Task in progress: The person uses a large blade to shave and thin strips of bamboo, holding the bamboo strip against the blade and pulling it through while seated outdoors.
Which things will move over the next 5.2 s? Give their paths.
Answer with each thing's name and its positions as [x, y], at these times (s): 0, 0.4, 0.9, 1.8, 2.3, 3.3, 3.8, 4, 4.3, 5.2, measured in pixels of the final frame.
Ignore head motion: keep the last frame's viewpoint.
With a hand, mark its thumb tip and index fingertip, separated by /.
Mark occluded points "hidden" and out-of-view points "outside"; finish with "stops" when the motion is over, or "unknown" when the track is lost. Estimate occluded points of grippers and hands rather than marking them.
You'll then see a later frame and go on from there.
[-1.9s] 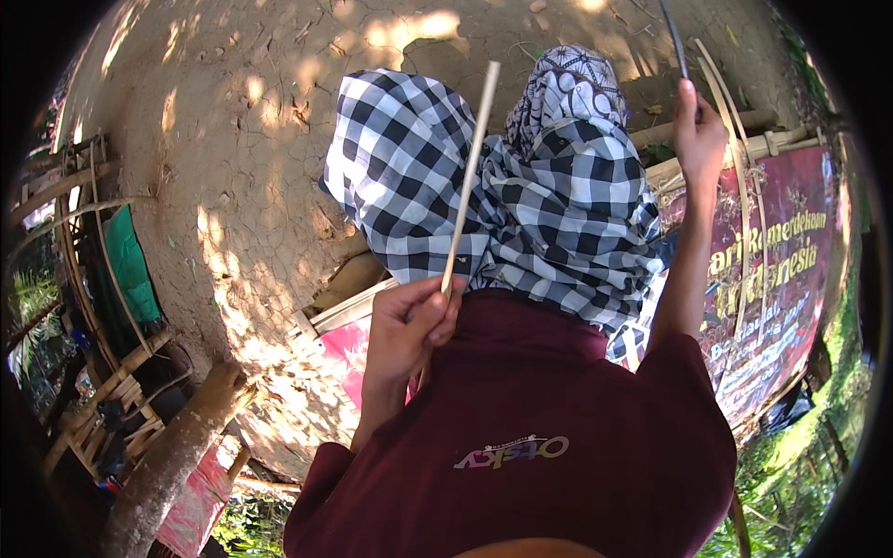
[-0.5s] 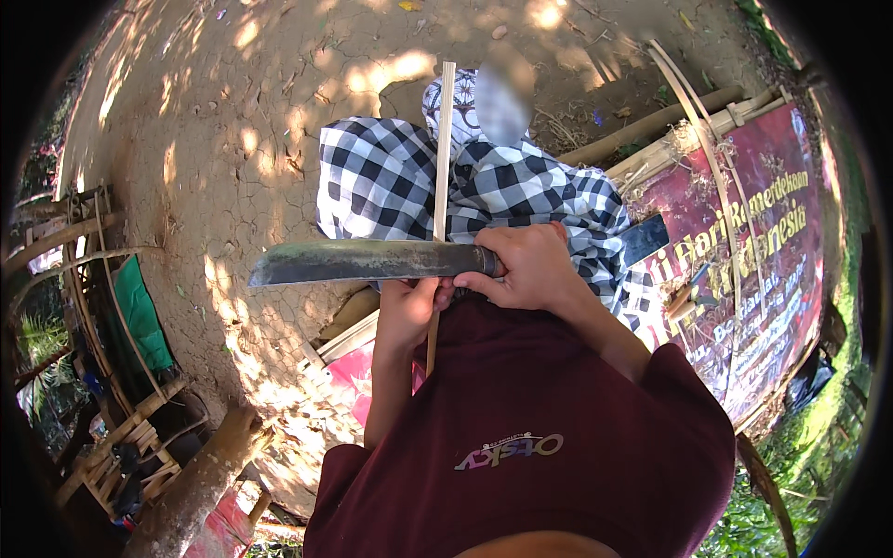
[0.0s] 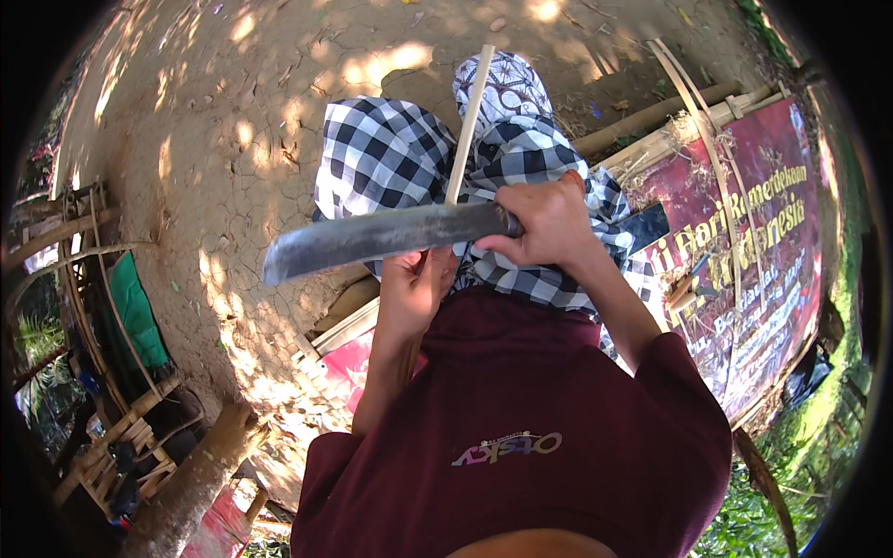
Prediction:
machete with dark blade: [416, 227] [430, 133] [511, 42] [527, 102] [432, 170] [418, 205] [422, 183] [538, 60] [557, 46] [353, 252]
thin pale bamboo strip: [452, 198] [429, 210] [416, 249] [419, 222] [456, 197] [463, 208] [452, 207] [441, 230] [418, 209] [364, 214]
left hand: [447, 239]/[452, 258] [430, 230]/[452, 227] [414, 288]/[434, 282] [421, 240]/[440, 238] [457, 202]/[474, 208] [464, 233]/[474, 240] [453, 224]/[463, 220] [435, 257]/[446, 252] [420, 236]/[429, 228] [374, 248]/[373, 240]
right hand: [474, 245]/[509, 210] [499, 167]/[532, 143] [549, 101]/[579, 111] [564, 174]/[575, 179] [490, 216]/[509, 204] [478, 236]/[499, 214] [486, 196]/[517, 176] [564, 102]/[586, 113] [578, 105]/[585, 124] [404, 237]/[424, 202]

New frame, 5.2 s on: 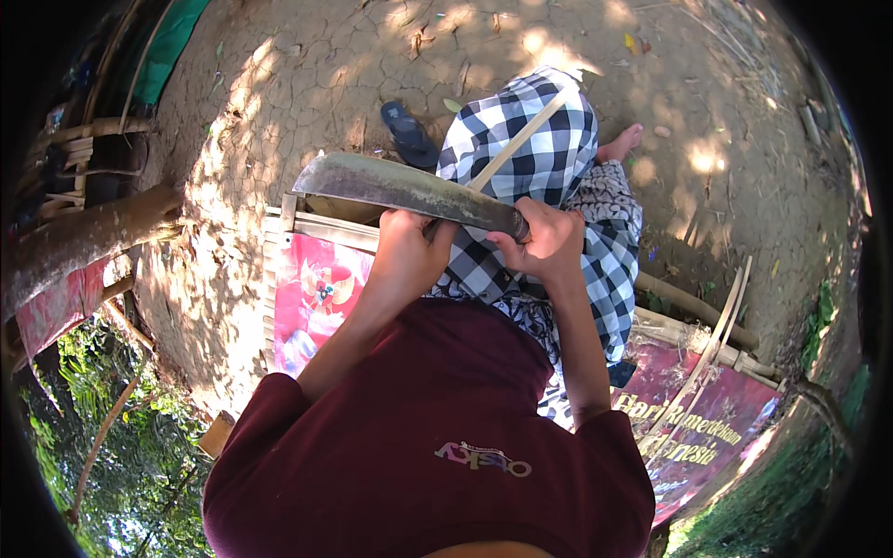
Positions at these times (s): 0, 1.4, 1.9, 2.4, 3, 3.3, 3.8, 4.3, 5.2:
machete with dark blade: [428, 194] [387, 190] [743, 186] [638, 199] [651, 192] [567, 205] [541, 222] [790, 272] [645, 178]
thin pale bamboo strip: [479, 183] [461, 173] [333, 200] [415, 172] [439, 191] [482, 204] [594, 233] [558, 189] [631, 223]
left hand: [457, 217]/[461, 209] [423, 222]/[424, 226] [321, 233]/[320, 219] [395, 201]/[400, 186] [417, 215]/[425, 198] [459, 219]/[469, 203] [558, 250]/[558, 262] [532, 211]/[544, 216] [619, 234]/[619, 235]
right hand: [483, 230]/[521, 220] [453, 229]/[503, 202] [723, 213]/[696, 234] [625, 250]/[608, 267] [626, 284]/[608, 294] [558, 297]/[573, 304] [567, 292]/[603, 289] [761, 305]/[738, 314] [663, 248]/[691, 248]

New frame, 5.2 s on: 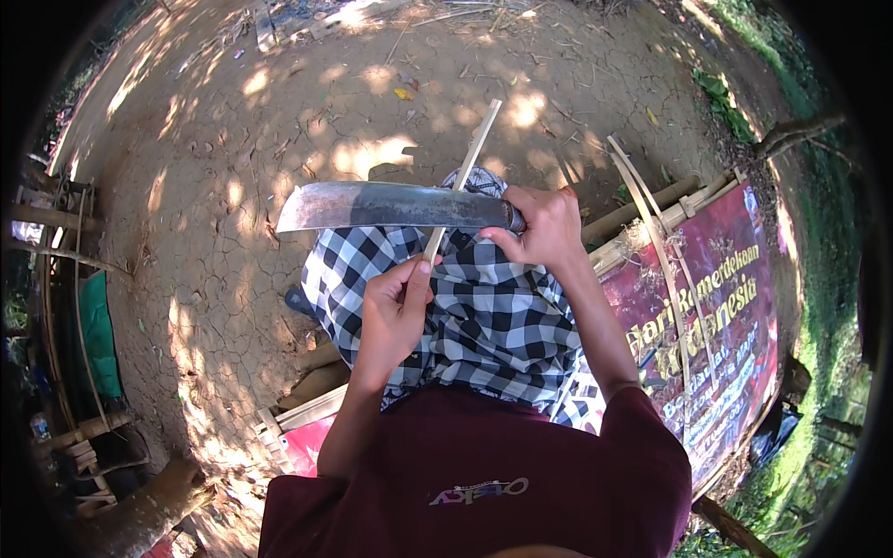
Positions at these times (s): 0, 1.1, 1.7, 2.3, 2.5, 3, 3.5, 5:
machete with dark blade: [421, 206] [417, 212] [408, 269] [469, 141] [525, 105] [406, 221] [426, 200] [391, 290]
thin pale bamboo strip: [433, 246] [415, 251] [440, 241] [398, 267] [387, 268] [402, 272] [405, 275] [425, 267]
left hand: [426, 263]/[439, 259] [409, 277]/[419, 270] [414, 290]/[425, 281] [388, 302]/[398, 292] [383, 302]/[392, 290] [396, 299]/[396, 289] [396, 301]/[392, 285] [413, 314]/[410, 286]
right hand: [477, 232]/[506, 204] [479, 250]/[506, 233] [470, 277]/[499, 251] [507, 187]/[531, 191] [545, 169]/[552, 184] [466, 253]/[501, 233] [485, 244]/[517, 233] [443, 305]/[475, 285]

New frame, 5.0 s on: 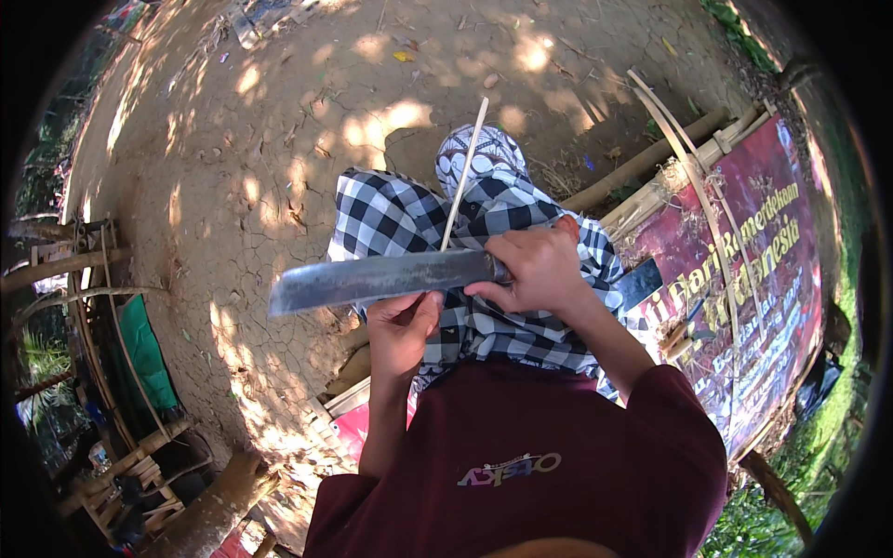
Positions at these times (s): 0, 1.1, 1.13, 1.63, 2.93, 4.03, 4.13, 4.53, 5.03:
machete with dark blade: [412, 273] [469, 128] [458, 138] [447, 152] [500, 159] [493, 157] [489, 172] [453, 217] [452, 228]
thin pale bamboo strip: [445, 243] [431, 268] [433, 268] [432, 270] [453, 236] [382, 302] [427, 278] [490, 235] [462, 265]
left hand: [439, 295]/[432, 265] [425, 307]/[420, 282] [428, 305]/[424, 281] [427, 302]/[425, 279] [451, 251]/[462, 266] [390, 323]/[400, 346] [427, 289]/[434, 316] [489, 250]/[490, 273] [459, 271]/[459, 299]
right hand: [469, 283]/[502, 255] [511, 196]/[537, 191] [506, 211]/[532, 202] [496, 219]/[521, 206] [531, 219]/[546, 222] [533, 208]/[552, 215] [529, 221]/[549, 220] [499, 240]/[532, 226] [495, 250]/[523, 238]

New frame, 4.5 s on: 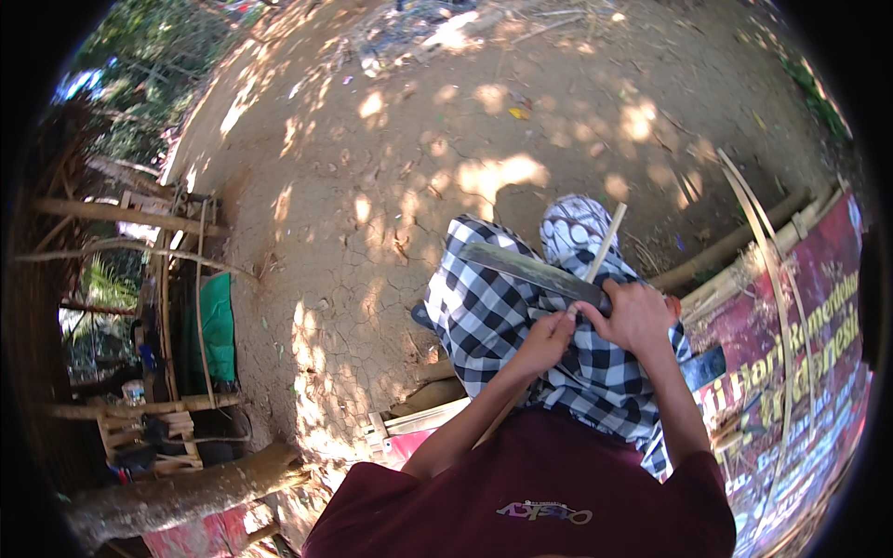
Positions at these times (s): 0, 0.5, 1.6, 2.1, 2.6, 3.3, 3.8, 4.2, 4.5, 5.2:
machete with dark blade: [548, 278] [545, 287] [550, 262] [536, 300] [538, 294] [541, 293] [552, 258] [537, 291] [547, 275] [611, 227]
thin pale bamboo strip: [578, 300] [548, 322] [498, 370] [555, 323] [533, 347] [562, 316] [534, 351] [555, 327] [559, 326] [521, 352]
left hand: [574, 313]/[572, 335] [544, 327]/[539, 351] [481, 391]/[473, 421] [554, 312]/[545, 338] [528, 346]/[518, 376] [561, 319]/[557, 344] [533, 354]/[525, 381] [551, 328]/[543, 359] [556, 315]/[545, 347] [510, 360]/[504, 391]
right hand: [584, 305]/[616, 297] [579, 313]/[606, 307] [580, 292]/[604, 290] [571, 321]/[600, 309] [573, 307]/[603, 301] [571, 317]/[601, 300] [580, 295]/[608, 288] [576, 316]/[607, 305] [580, 308]/[608, 298] [627, 279]/[639, 280]

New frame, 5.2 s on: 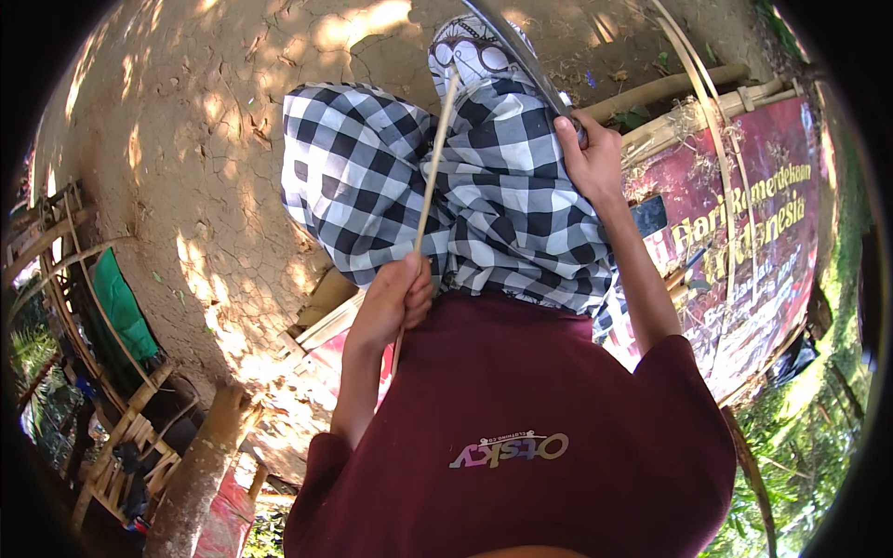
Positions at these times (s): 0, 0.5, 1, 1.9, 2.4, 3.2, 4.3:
machete with dark blade: [523, 56] [478, 136] [463, 148] [492, 83] [619, 21] [458, 148] [463, 155]
thin pale bamboo strip: [421, 230] [495, 163] [458, 221] [460, 222] [445, 223] [483, 165] [499, 168]
left hand: [410, 245]/[413, 285] [496, 166]/[497, 175] [459, 232]/[450, 245] [460, 244]/[445, 251] [444, 254]/[432, 262] [484, 178]/[473, 179] [493, 178]/[498, 214]
right hand: [552, 119]/[565, 120] [531, 173]/[567, 158] [515, 175]/[552, 160] [539, 149]/[579, 144] [639, 90]/[645, 107] [511, 183]/[547, 164] [535, 197]/[572, 173]

